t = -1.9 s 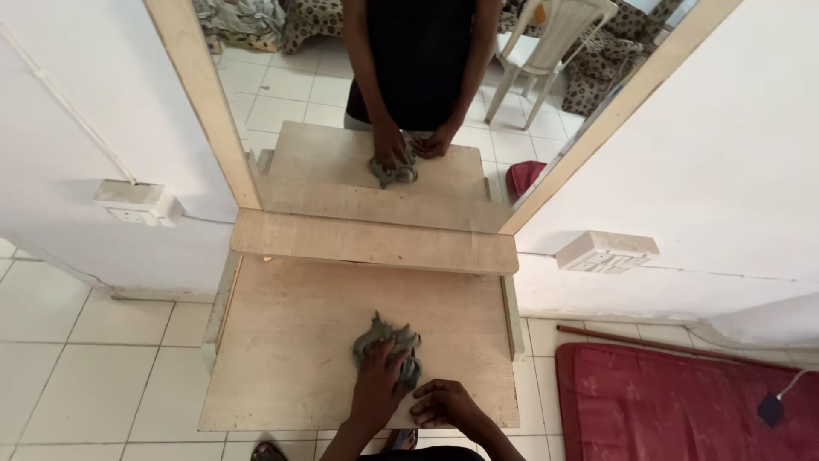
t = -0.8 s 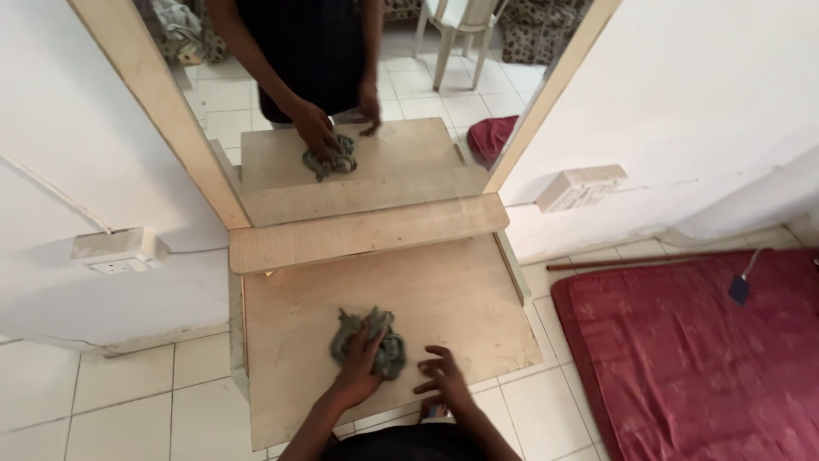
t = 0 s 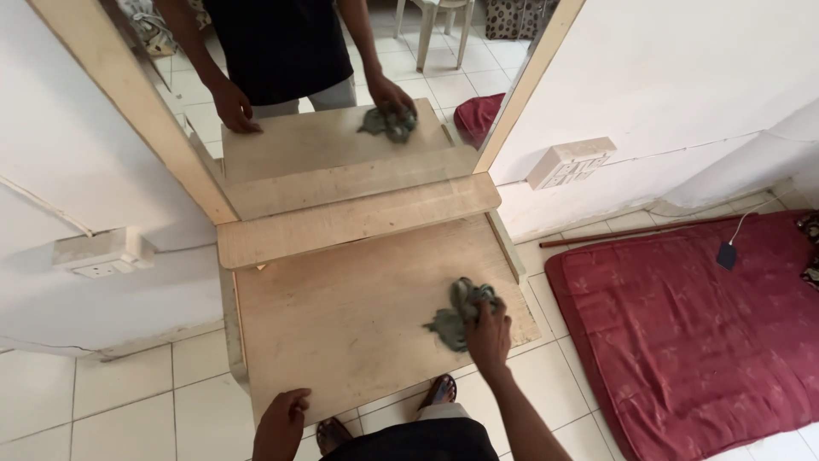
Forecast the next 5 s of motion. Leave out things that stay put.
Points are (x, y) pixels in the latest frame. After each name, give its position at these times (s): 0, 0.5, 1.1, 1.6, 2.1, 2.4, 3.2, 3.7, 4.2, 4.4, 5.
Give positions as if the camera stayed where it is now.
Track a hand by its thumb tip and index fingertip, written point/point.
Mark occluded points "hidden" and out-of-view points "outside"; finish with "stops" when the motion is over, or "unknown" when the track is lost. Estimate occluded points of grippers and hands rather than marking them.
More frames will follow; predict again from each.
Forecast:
crumpled grey-green cloth: (467, 314) (414, 359) (483, 286) (425, 328) (426, 308) (339, 355) (347, 344) (479, 289) (424, 339) (455, 301) (423, 337)
left hand: (296, 410)/(304, 391) (312, 398)/(310, 398) (330, 411)/(323, 400) (331, 403)/(328, 395) (326, 408)/(327, 397) (328, 408)/(328, 402) (324, 411)/(330, 401) (329, 404)/(329, 404) stops
right hand: (467, 321)/(474, 303) (430, 374)/(425, 361) (475, 295)/(470, 264) (428, 355)/(414, 332) (409, 324)/(420, 292) (327, 390)/(325, 361) (348, 371)/(332, 353) (471, 304)/(458, 291) (434, 380)/(415, 369) (453, 336)/(441, 323) (432, 375)/(411, 361)

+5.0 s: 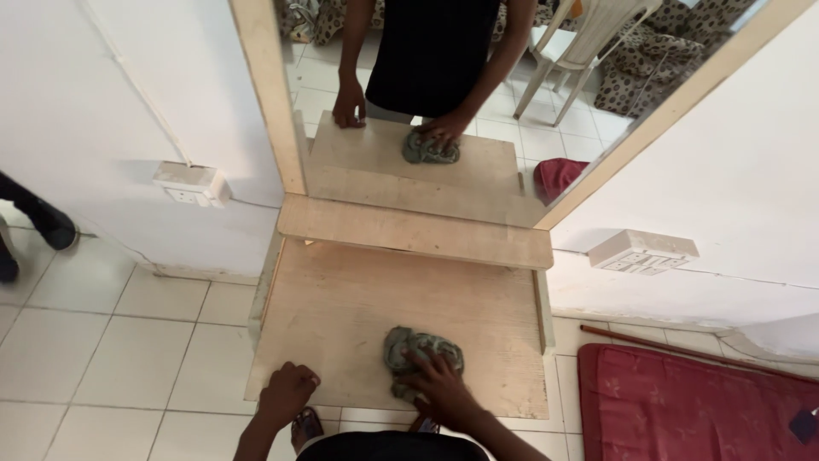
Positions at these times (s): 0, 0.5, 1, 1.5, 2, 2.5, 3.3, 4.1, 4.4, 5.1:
crumpled grey-green cloth: (421, 359) (439, 317) (441, 330) (349, 326) (489, 329) (339, 337) (377, 330) (479, 337) (441, 348) (431, 325)
left hand: (315, 382)/(314, 382) (312, 387)/(314, 383) (302, 381)/(312, 380) (303, 373)/(312, 376) (300, 378)/(309, 377) (297, 375)/(306, 379) (301, 346)/(302, 363) (314, 350)/(302, 353) (338, 326)/(326, 297) (339, 334)/(327, 306)
right hand: (416, 398)/(402, 377) (413, 325)/(421, 299) (418, 356)/(422, 328) (331, 353)/(331, 326) (461, 335)/(472, 313) (327, 379)/(317, 356) (356, 362)/(352, 336) (451, 350)/(463, 319) (430, 386)/(422, 361) (419, 354)/(419, 323)

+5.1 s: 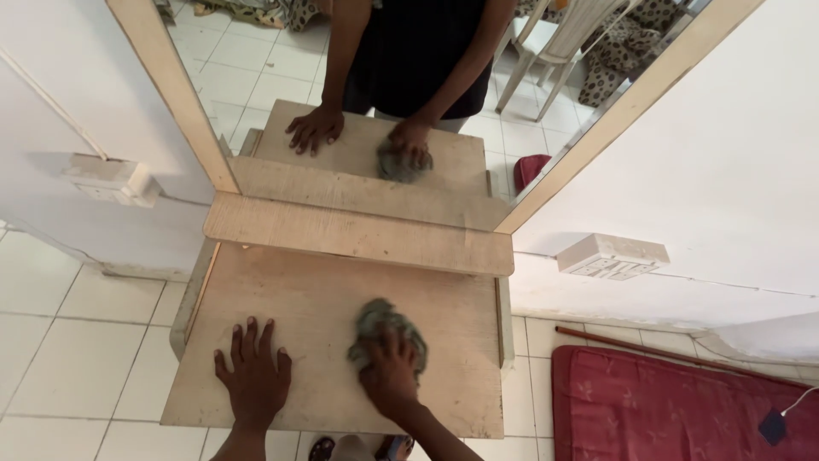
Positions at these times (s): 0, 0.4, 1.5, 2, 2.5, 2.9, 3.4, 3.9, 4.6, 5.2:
crumpled grey-green cloth: (388, 339) (400, 337) (454, 319) (362, 357) (473, 321) (387, 331) (387, 342) (332, 351) (238, 336) (254, 285)
left hand: (282, 353)/(267, 323) (279, 352)/(265, 322) (278, 354)/(267, 323) (279, 355)/(267, 323) (279, 352)/(268, 322) (282, 353)/(270, 322) (280, 354)/(268, 325) (352, 363)/(320, 320) (260, 341)/(262, 309) (282, 285)/(282, 261)
right hand: (373, 371)/(374, 338) (390, 378)/(379, 350) (428, 343)/(435, 313) (349, 398)/(342, 364) (447, 343)/(455, 314) (366, 359)/(369, 328) (373, 381)/(371, 352) (393, 358)/(393, 339) (455, 347)/(468, 323) (454, 346)/(469, 321)

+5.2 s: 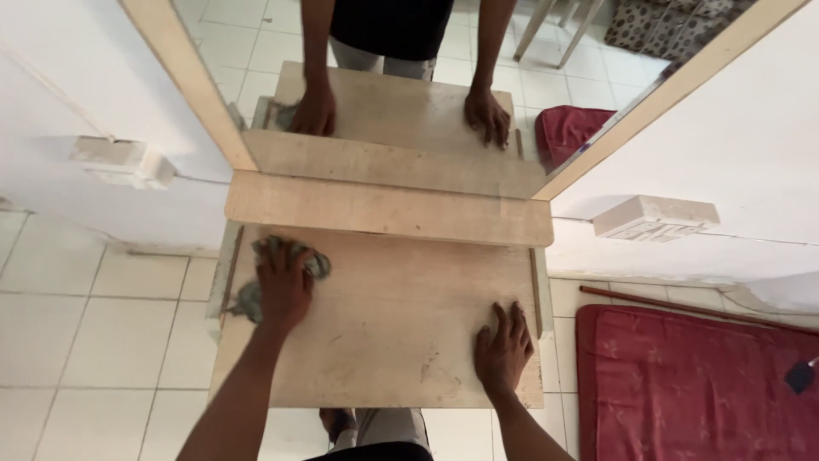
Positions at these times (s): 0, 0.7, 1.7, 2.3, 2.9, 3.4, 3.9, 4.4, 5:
crumpled grey-green cloth: (282, 273) (307, 300) (289, 355) (331, 260) (278, 339) (333, 254) (381, 323) (268, 335) (361, 271)
left hand: (310, 271)/(308, 248) (333, 304)/(338, 281) (312, 370)/(323, 340) (359, 264)/(360, 235) (305, 356)/(316, 325) (366, 249)/(357, 225) (405, 338)/(416, 312) (301, 343)/(300, 314) (390, 281)/(385, 250)

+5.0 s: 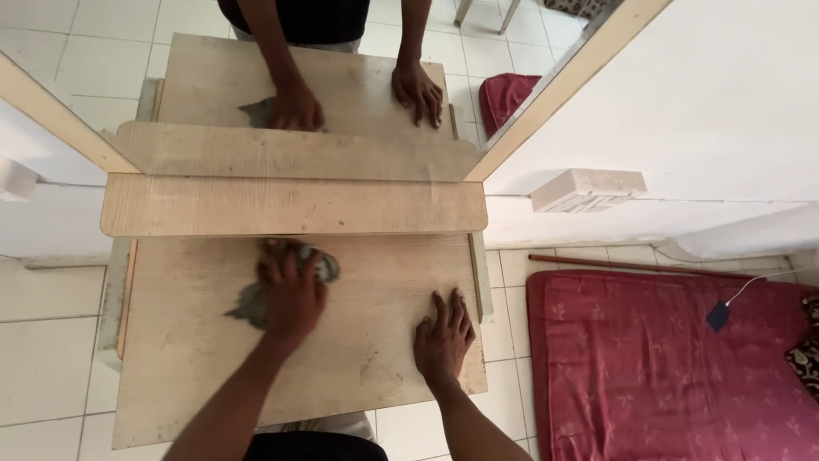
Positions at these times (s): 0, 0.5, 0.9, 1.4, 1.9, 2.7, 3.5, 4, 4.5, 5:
crumpled grey-green cloth: (287, 278) (236, 367) (172, 355) (284, 275) (258, 376) (289, 270) (290, 389) (262, 313) (308, 278) (253, 363)
left hand: (322, 284)/(312, 251) (269, 383)/(278, 355) (211, 348)/(199, 320) (320, 266)/(306, 243) (286, 395)/(303, 371) (328, 262)/(315, 237) (317, 409)/(332, 385) (298, 309)/(292, 284) (339, 284)/(337, 258) (285, 374)/(296, 349)

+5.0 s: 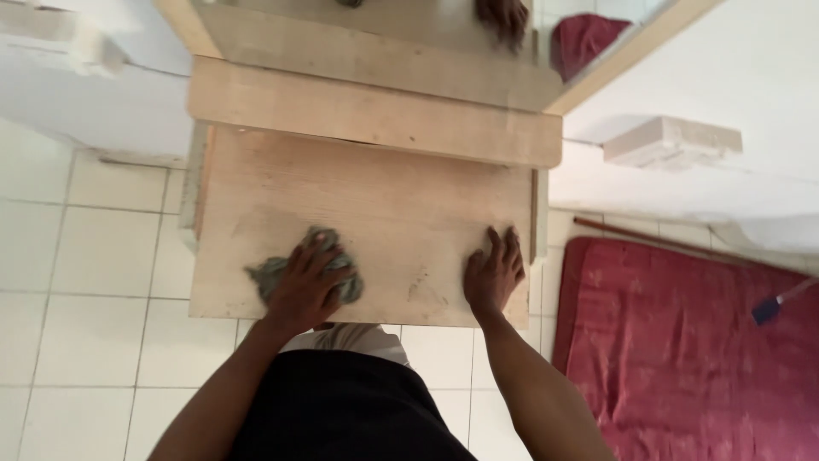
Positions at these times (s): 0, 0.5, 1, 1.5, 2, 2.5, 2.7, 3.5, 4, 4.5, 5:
crumpled grey-green cloth: (308, 273) (267, 232) (331, 179) (326, 239) (275, 277) (289, 250) (292, 241) (269, 308) (305, 265) (307, 193) (329, 274)
left hand: (336, 288)/(349, 266) (301, 237)/(295, 210) (371, 154)/(351, 129) (357, 251)/(366, 226) (306, 290)/(316, 264) (315, 269)/(328, 246) (317, 261)/(331, 238) (299, 316)/(305, 289) (332, 263)/(326, 238) (336, 189)/(328, 162) (355, 279)/(348, 248)

